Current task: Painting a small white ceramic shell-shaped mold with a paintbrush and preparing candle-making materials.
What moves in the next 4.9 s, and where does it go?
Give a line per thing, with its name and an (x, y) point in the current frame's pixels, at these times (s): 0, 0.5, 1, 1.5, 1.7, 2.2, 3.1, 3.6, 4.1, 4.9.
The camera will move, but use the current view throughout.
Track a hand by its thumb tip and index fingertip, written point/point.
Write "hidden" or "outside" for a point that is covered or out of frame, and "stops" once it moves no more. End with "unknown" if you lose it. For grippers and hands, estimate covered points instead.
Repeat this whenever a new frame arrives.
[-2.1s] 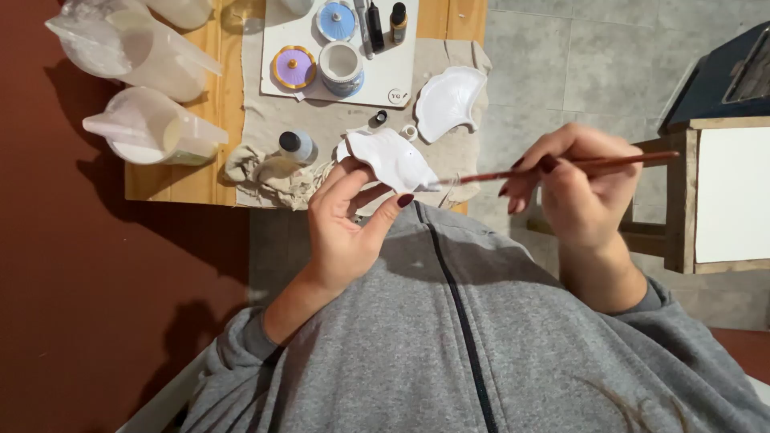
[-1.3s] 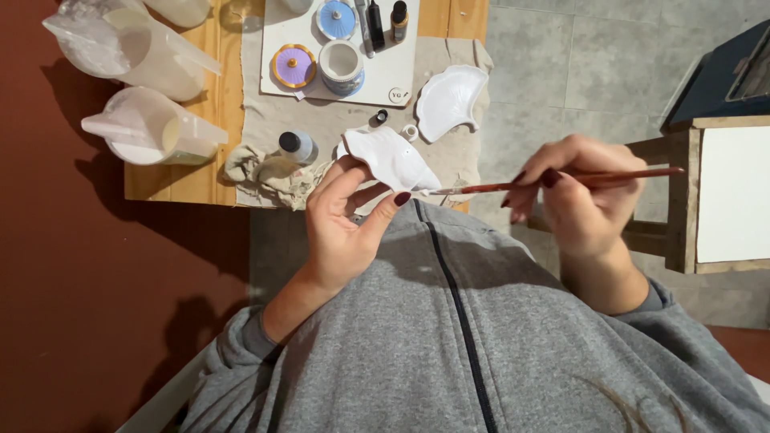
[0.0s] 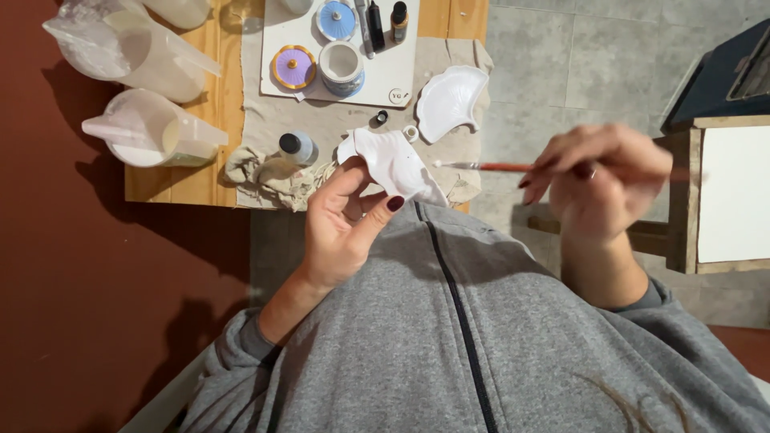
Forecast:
white ceramic conch shell: (396, 166) (394, 164) (392, 163) (398, 165) (400, 167) (399, 168) (401, 168) (398, 169) (394, 165) (360, 141)
red-brown handled paintbrush: (568, 170) (549, 206) (583, 207) (569, 166) (579, 175) (589, 163) (577, 186) (583, 200) (572, 229) (473, 240)
left hand: (396, 201)/(397, 166) (395, 199)/(395, 165) (393, 199)/(392, 162) (399, 203)/(396, 159) (398, 206)/(397, 160) (398, 206)/(395, 162) (400, 208)/(397, 168) (400, 207)/(397, 170) (406, 202)/(397, 179) (371, 169)/(362, 145)
right hand: (595, 163)/(562, 163) (556, 205)/(537, 195) (601, 201)/(570, 204) (570, 164)/(553, 162) (574, 170)/(561, 173) (585, 156)/(572, 158) (563, 180)/(549, 183) (570, 190)/(562, 197) (546, 218)/(542, 217) (468, 232)/(463, 221)

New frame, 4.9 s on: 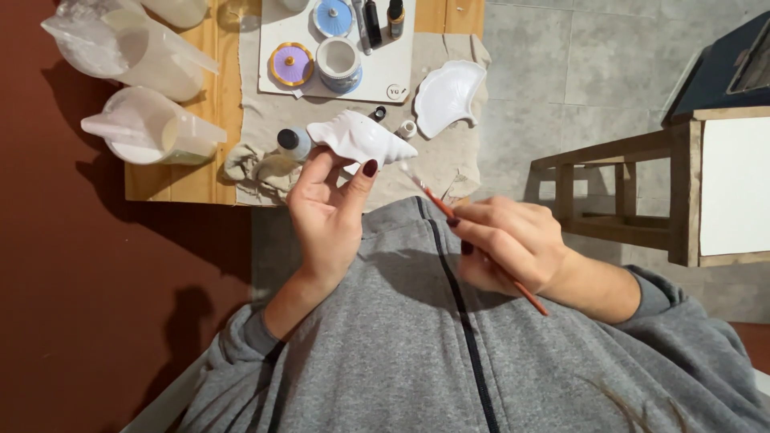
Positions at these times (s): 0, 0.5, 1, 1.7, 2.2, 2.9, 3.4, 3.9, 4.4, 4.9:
white ceramic conch shell: (360, 140) (360, 140) (361, 139) (362, 141) (364, 141) (363, 141) (402, 151) (427, 128) (427, 146) (420, 169)
red-brown handled paintbrush: (474, 238) (484, 239) (501, 228) (508, 234) (504, 235) (521, 232) (484, 117) (496, 103) (490, 117) (492, 129)
left hand: (371, 168)/(362, 143) (372, 168)/(363, 143) (372, 170)/(363, 142) (371, 170)/(363, 141) (371, 171)/(364, 143) (369, 169)/(364, 140) (376, 182)/(392, 146) (377, 214)/(401, 179) (428, 198)/(389, 99) (431, 195)/(380, 123)
right hand: (469, 231)/(464, 220) (475, 235)/(473, 218) (485, 227)/(487, 205) (493, 236)/(498, 213) (495, 226)/(493, 212) (512, 223)/(508, 206) (418, 185)/(450, 136) (446, 159)/(467, 103) (453, 177)/(463, 114) (449, 201)/(460, 110)

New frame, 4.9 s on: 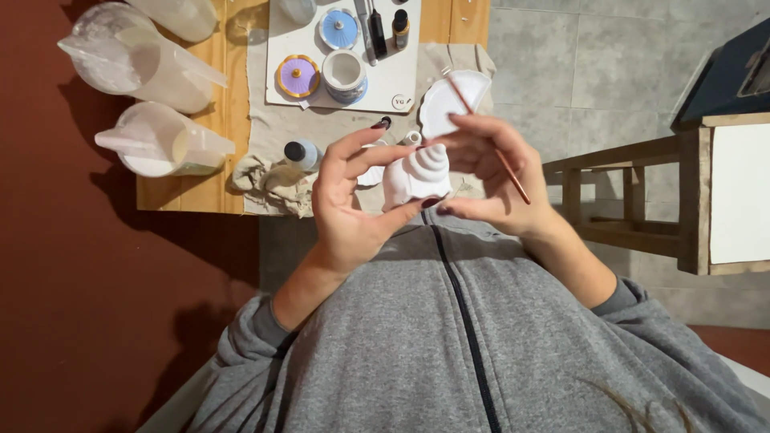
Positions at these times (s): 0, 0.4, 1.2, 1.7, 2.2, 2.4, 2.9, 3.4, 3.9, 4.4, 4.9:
white ceramic conch shell: (416, 177) (398, 188) (404, 190) (407, 189) (404, 188) (404, 189) (404, 190) (405, 189) (403, 190) (396, 197) (401, 201)
red-brown handled paintbrush: (486, 136) (654, 203) (558, 259) (530, 278) (520, 304) (515, 311) (496, 310) (494, 313) (497, 315) (561, 286) (581, 258)
left hand: (428, 202)/(376, 132) (417, 196)/(378, 159) (419, 200)/(389, 164) (408, 194)/(397, 163) (409, 196)/(395, 160) (416, 199)/(395, 160) (413, 197)/(395, 160) (407, 195)/(395, 158) (420, 206)/(395, 158) (418, 211)/(373, 161) (416, 214)/(363, 154)
right hand: (445, 208)/(454, 118) (673, 200)/(655, 179) (525, 273)/(533, 238) (493, 293)/(512, 259) (490, 288)/(501, 271) (475, 301)/(496, 280) (462, 301)/(479, 281) (464, 299)/(475, 286) (463, 312)/(475, 290) (535, 265)/(540, 257) (563, 255)/(552, 236)

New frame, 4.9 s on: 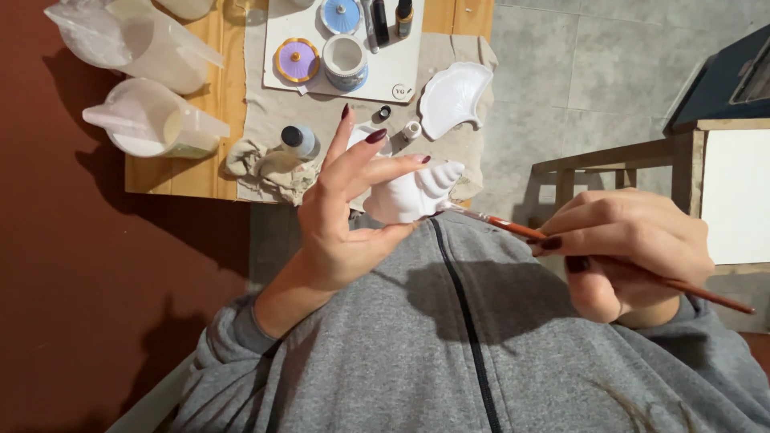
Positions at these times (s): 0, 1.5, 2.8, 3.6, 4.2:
red-brown handled paintbrush: (596, 257) (529, 238) (532, 267) (539, 257) (541, 253)
left hand: (424, 208)/(377, 143) (416, 208)/(382, 151) (416, 189)/(390, 155) (421, 192)/(383, 157) (424, 200)/(374, 156)
right hand: (577, 254)/(566, 235) (528, 235)/(528, 229) (510, 255)/(512, 237) (522, 242)/(524, 230) (524, 233)/(526, 225)

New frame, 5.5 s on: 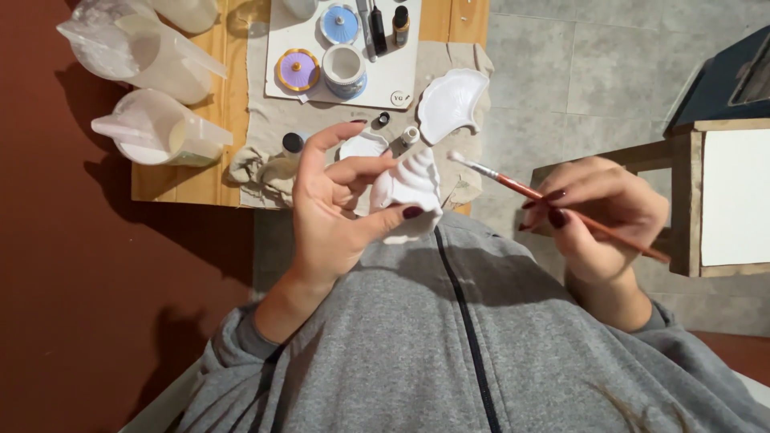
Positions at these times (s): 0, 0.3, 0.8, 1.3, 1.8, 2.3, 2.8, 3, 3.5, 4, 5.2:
red-brown handled paintbrush: (558, 208) (553, 204) (531, 194) (565, 216) (556, 248) (556, 264) (549, 269) (552, 271) (551, 274) (591, 266) (630, 218)
left hand: (411, 210)/(361, 127) (409, 214)/(365, 131) (406, 216)/(370, 132) (405, 222)/(367, 136) (420, 221)/(356, 144) (418, 221)/(360, 152) (417, 202)/(368, 175) (419, 199)/(383, 174) (419, 198)/(393, 180) (416, 194)/(387, 193) (416, 207)/(398, 208)
right hand: (560, 203)/(557, 196) (579, 209)/(554, 192) (556, 197)/(532, 187) (591, 237)/(578, 214) (535, 252)/(535, 225) (527, 260)/(527, 231) (518, 269)/(521, 242) (511, 283)/(522, 238) (502, 281)/(520, 239) (570, 263)/(566, 243) (584, 246)/(560, 199)

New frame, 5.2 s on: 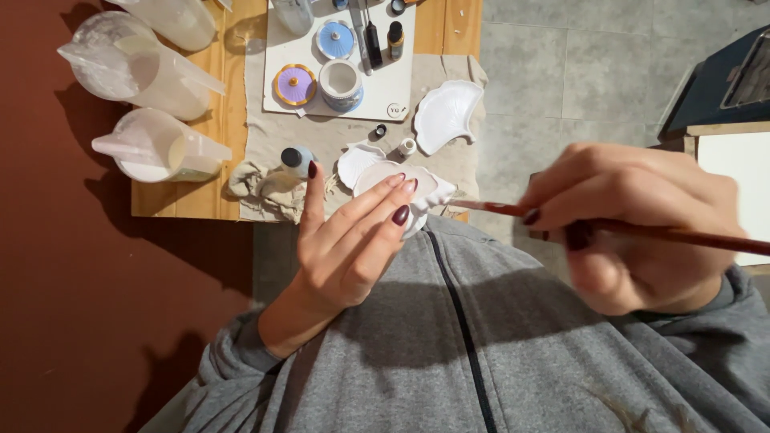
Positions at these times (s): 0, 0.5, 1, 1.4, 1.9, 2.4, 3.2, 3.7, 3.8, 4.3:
red-brown handled paintbrush: (614, 226) (544, 317) (567, 321) (599, 298) (610, 197) (612, 155) (535, 302) (541, 314) (524, 307) (515, 315)
left hand: (411, 219)/(394, 220) (412, 223)/(398, 224) (410, 223)/(396, 224) (414, 225)/(401, 223) (416, 229)/(399, 231) (414, 226)/(398, 228) (413, 207)/(381, 197) stops
right hand: (570, 254)/(548, 210) (496, 314)/(509, 271) (508, 312)/(518, 265) (535, 326)/(534, 250) (574, 197)/(553, 191) (588, 161)/(563, 166) (498, 268)/(496, 249) (490, 288)/(497, 259) (478, 281)/(483, 254) (477, 274)/(472, 258)

